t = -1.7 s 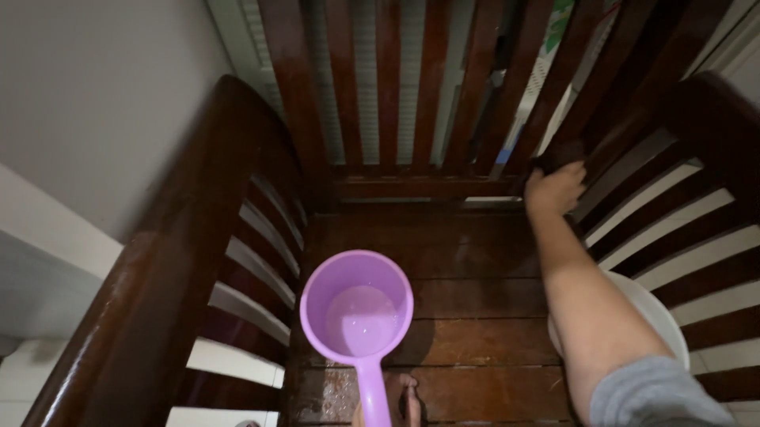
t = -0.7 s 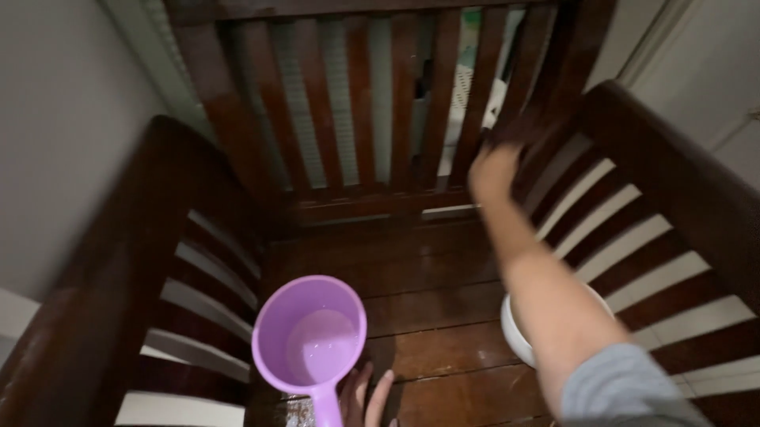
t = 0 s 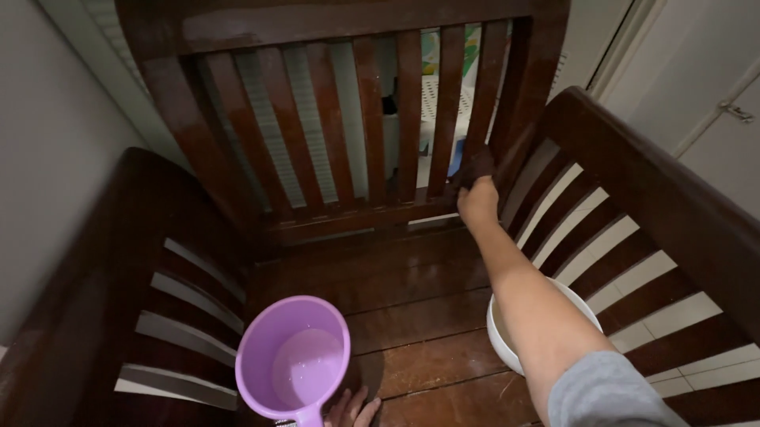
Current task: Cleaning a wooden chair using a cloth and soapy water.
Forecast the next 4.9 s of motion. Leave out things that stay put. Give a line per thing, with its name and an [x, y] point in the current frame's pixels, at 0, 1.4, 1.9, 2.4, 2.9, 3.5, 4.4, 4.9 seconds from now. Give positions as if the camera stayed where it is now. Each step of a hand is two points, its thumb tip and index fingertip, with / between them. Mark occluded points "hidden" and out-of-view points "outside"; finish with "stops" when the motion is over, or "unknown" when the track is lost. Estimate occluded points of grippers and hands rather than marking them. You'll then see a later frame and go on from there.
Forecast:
dark brown cloth: [475, 167] [482, 185] [477, 186] [421, 200] [405, 207] [395, 214] [437, 191] [268, 239]
left hand: [376, 416]/[374, 397] [379, 421]/[372, 400] [385, 426]/[378, 400] outside/[377, 402] outside/[375, 401] outside/[366, 401] outside/[333, 396] outside/[326, 399]
right hand: [461, 189]/[471, 172] [470, 207]/[478, 184] [465, 209]/[472, 209] [400, 224]/[416, 221] [384, 224]/[397, 224] [413, 229]/[399, 211] [439, 211]/[443, 198] [298, 246]/[272, 225]

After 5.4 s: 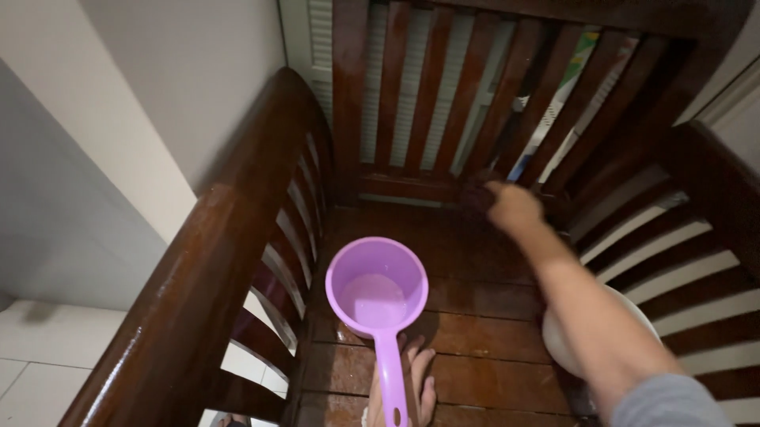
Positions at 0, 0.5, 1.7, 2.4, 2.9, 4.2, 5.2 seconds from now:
dark brown cloth: [480, 195] [528, 243] [490, 417] [589, 377] [547, 361] [577, 325] [565, 257]
white plastic water dipper: [596, 334] [596, 334] [594, 337] [490, 332] [479, 335] stops
left hand: [427, 380]/[425, 352] [426, 379]/[427, 353] [612, 392]/[604, 403] [491, 401]/[490, 416] outside/[443, 420] [451, 423]/[448, 414] unknown
right hand: [493, 206]/[486, 185] [493, 268]/[499, 244] outside [603, 358]/[620, 326] [542, 395]/[543, 365] [545, 339]/[561, 313] [549, 272]/[565, 257]

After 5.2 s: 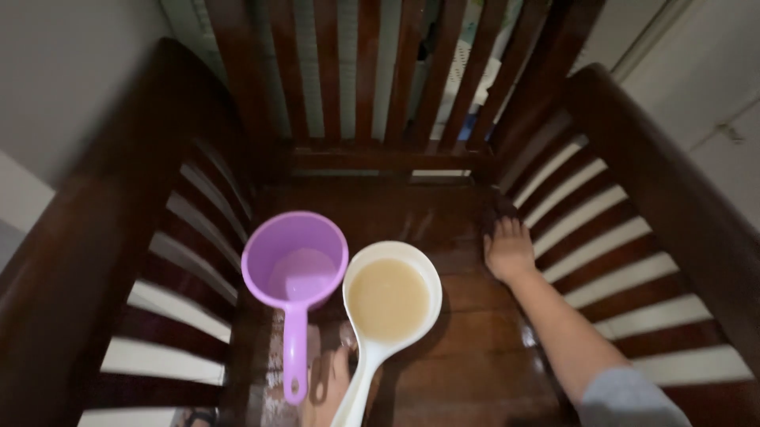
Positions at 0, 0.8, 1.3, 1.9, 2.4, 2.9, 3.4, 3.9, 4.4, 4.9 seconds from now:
dark brown cloth: [503, 221] [471, 372] [447, 384] [543, 357] [549, 303] [562, 340] [537, 359] [554, 391] [522, 400] outside
right hand: [489, 237]/[504, 221] [500, 353]/[494, 348] [433, 418]/[447, 373] [568, 387]/[563, 351] [537, 319]/[539, 294] [529, 355]/[540, 326] [504, 327]/[510, 297] [517, 388]/[525, 388] [545, 361]/[540, 339] outside/[369, 411]

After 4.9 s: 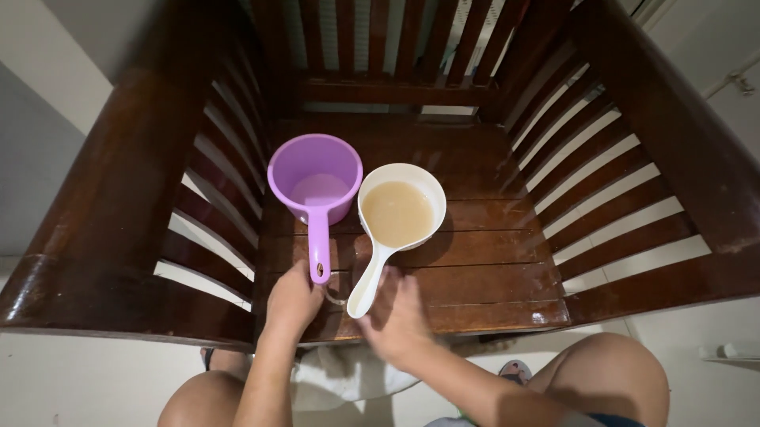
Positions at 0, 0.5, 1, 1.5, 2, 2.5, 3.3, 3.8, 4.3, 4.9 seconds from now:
dark brown cloth: [382, 297] [401, 288] [288, 322] [518, 292] [557, 236] [670, 196] [627, 216] [560, 242] [616, 180] [605, 167]
small thin wooden stick: hidden [283, 258] [275, 255] [340, 300] hidden hidden hidden hidden hidden hidden
left hand: [320, 280]/[315, 276] [282, 269]/[282, 264] [275, 267]/[275, 261] [326, 284]/[319, 278] [345, 278]/[337, 273] [344, 281]/[336, 278] [343, 282]/[334, 275] [339, 277]/[333, 270] [324, 275]/[321, 266] [278, 295]/[278, 291]
right hand: [363, 322]/[365, 284] [389, 304]/[387, 285] [292, 345]/[285, 300] [515, 328]/[512, 282] [565, 224]/[563, 214] [624, 216]/[636, 203] [596, 236]/[599, 229] [561, 236]/[557, 234] [592, 206]/[592, 201] [581, 192]/[578, 190]

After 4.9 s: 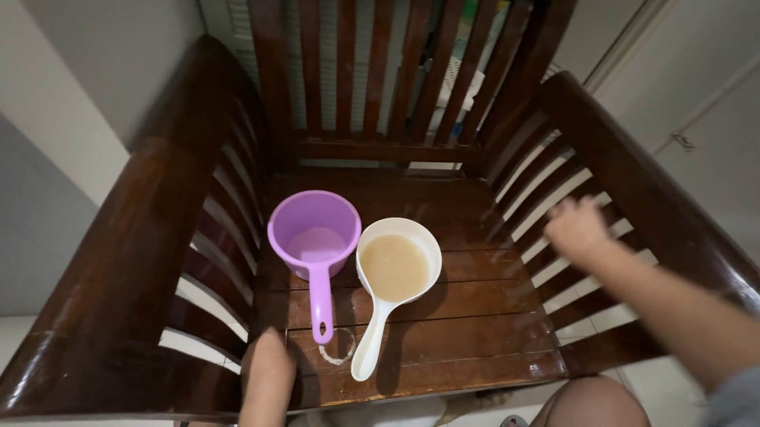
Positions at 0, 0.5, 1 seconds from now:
dark brown cloth: [588, 219] [554, 268] [574, 182]
left hand: [279, 348]/[279, 343] [301, 345]/[290, 348] [317, 346]/[312, 336]
right hand: [569, 242]/[566, 240] [541, 276]/[540, 270] [569, 209]/[572, 188]

